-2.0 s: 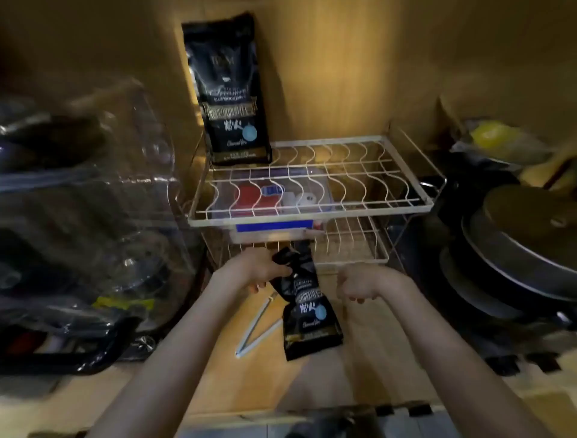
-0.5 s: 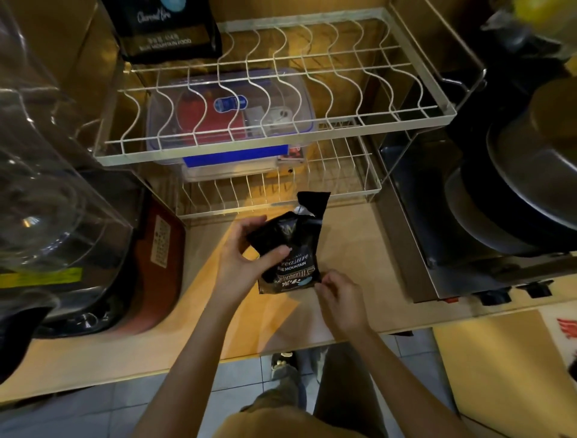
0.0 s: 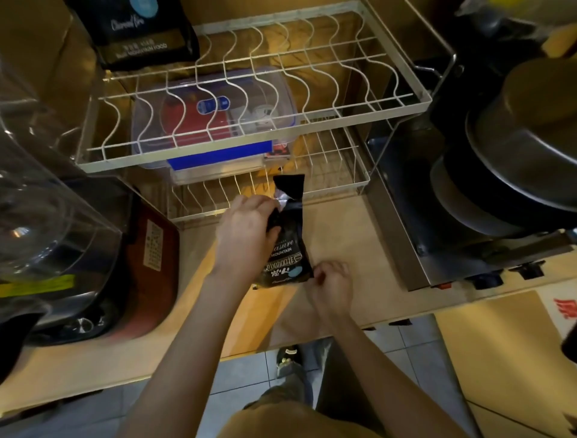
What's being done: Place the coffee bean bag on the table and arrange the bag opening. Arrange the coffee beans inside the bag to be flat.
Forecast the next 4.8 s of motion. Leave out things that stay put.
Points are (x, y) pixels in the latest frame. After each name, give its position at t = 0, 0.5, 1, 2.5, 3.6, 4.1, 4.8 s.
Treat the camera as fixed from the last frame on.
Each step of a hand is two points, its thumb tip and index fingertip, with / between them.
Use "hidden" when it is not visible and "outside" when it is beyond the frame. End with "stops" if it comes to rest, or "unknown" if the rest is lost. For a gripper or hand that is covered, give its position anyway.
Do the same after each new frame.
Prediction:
black coffee bean bag: (286, 246) (284, 259) (289, 270) (279, 275) (285, 230) (290, 232) (297, 226)
left hand: (277, 223)/(276, 196) (267, 235)/(268, 229) (307, 253)/(302, 214) (270, 244)/(274, 237) (276, 286)/(259, 279) (278, 291)/(265, 291) (283, 284)/(273, 289)
right hand: (316, 284)/(313, 280) (316, 289)/(319, 283) (318, 292)/(318, 277) (319, 272)/(315, 269) (297, 231)/(296, 206) (300, 222)/(300, 206) (306, 210)/(303, 204)

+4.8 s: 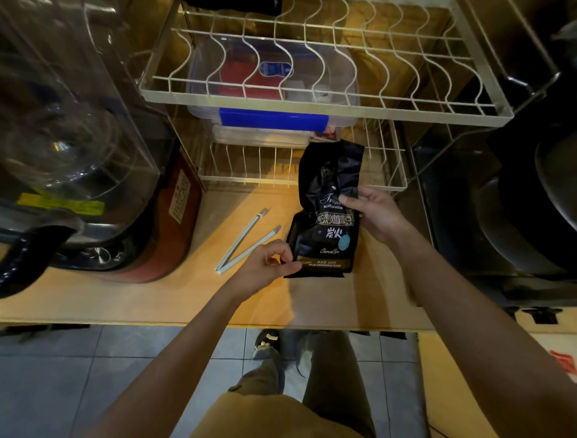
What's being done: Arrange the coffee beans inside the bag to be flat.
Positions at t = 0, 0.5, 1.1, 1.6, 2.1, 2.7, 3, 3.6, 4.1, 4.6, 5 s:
black coffee bean bag: (327, 213) (321, 211) (322, 210) (321, 229) (325, 224) (327, 235) (333, 230) (349, 244) (350, 255) (338, 244) (339, 249)
left hand: (299, 266)/(290, 269) (293, 265)/(283, 261) (293, 269)/(282, 266) (292, 270)/(284, 268) (288, 266)/(282, 262) (288, 269)/(285, 262) (287, 266)/(282, 260) (326, 254)/(311, 259) (334, 276)/(310, 227) (335, 272)/(316, 224) (335, 272)/(317, 228)
right hand: (340, 200)/(337, 194) (334, 204)/(333, 189) (305, 241)/(296, 239) (292, 211)/(286, 210) (290, 200)/(289, 189) (293, 214)/(292, 211) (302, 198)/(296, 194) (307, 204)/(304, 198) (327, 209)/(323, 207) (329, 210)/(326, 201) (314, 224)/(316, 217)

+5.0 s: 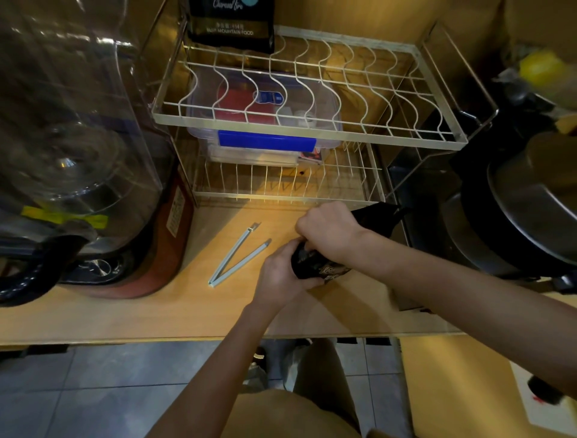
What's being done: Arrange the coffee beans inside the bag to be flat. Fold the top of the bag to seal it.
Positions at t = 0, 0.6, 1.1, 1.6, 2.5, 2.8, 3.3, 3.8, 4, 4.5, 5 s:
black coffee bean bag: (329, 257) (333, 251) (334, 248) (310, 244) (299, 235) (297, 236) (298, 246) (298, 257) (298, 258) (289, 257) (289, 252)
left hand: (326, 280)/(307, 239) (326, 278)/(311, 235) (319, 279)/(306, 237) (300, 283)/(284, 242) (277, 225)/(282, 228) (294, 228)/(286, 210) (275, 214)/(255, 183) (285, 240)/(288, 223) (283, 237)/(283, 229) (273, 232)/(276, 227) (221, 293)/(218, 278)
right hand: (305, 235)/(308, 228) (324, 221)/(322, 217) (333, 212)/(326, 203) (310, 217)/(306, 214) (319, 242)/(317, 236) (319, 226)/(314, 222) (329, 222)/(336, 201) (319, 247)/(318, 224) (319, 244)/(318, 229) (310, 235)/(311, 230) (312, 228)/(310, 224)

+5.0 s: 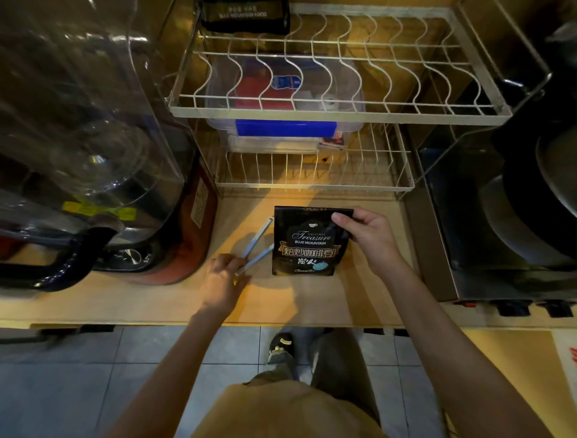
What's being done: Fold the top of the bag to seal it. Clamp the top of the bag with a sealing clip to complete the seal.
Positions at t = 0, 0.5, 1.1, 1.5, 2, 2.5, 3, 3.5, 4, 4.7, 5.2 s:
black coffee bean bag: (309, 241) (310, 242) (309, 241) (309, 244) (309, 246) (308, 247) (309, 248) (312, 250) (314, 251) (310, 252) (308, 256)
light blue sealing clip: (256, 247) (240, 202) (246, 210) (277, 215) (299, 219) (309, 223) (319, 221) (330, 221) (340, 220) (337, 224) (326, 231)
left hand: (245, 281)/(243, 267) (233, 234)/(238, 233) (247, 238)/(250, 244) (252, 236)/(261, 225) (272, 226)/(283, 195) (287, 225)/(291, 204) (286, 225)/(293, 206) (317, 228)/(319, 198) (331, 226)/(334, 212) (325, 229)/(331, 214) (321, 239)/(314, 181)
right hand: (333, 217)/(331, 213) (335, 219)/(332, 214) (334, 217)/(331, 214) (334, 218)/(331, 214) (338, 223)/(331, 216) (333, 219)/(332, 212) (343, 232)/(341, 210) (341, 229)/(343, 211) (350, 226)/(347, 209) (345, 231)/(350, 221) (319, 288)/(322, 248)

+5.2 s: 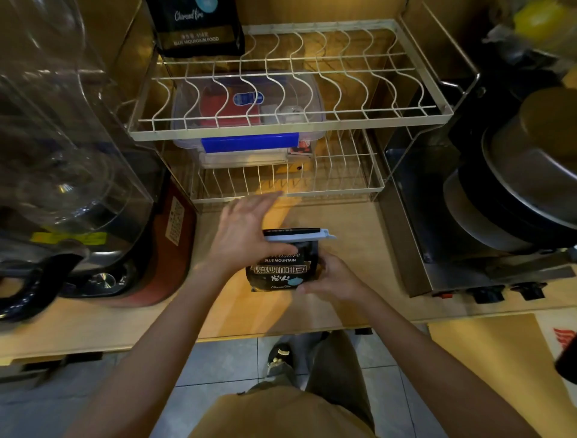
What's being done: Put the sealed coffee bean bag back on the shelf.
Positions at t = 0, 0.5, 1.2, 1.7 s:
black coffee bean bag: (284, 263) (283, 252) outside outside
light blue sealing clip: (290, 237) (287, 224) outside outside
left hand: (293, 245)/(282, 189) (267, 291)/(266, 251) (255, 44)/outside outside
right hand: (298, 294)/(300, 254) (303, 285)/(303, 247) (330, 51)/outside outside

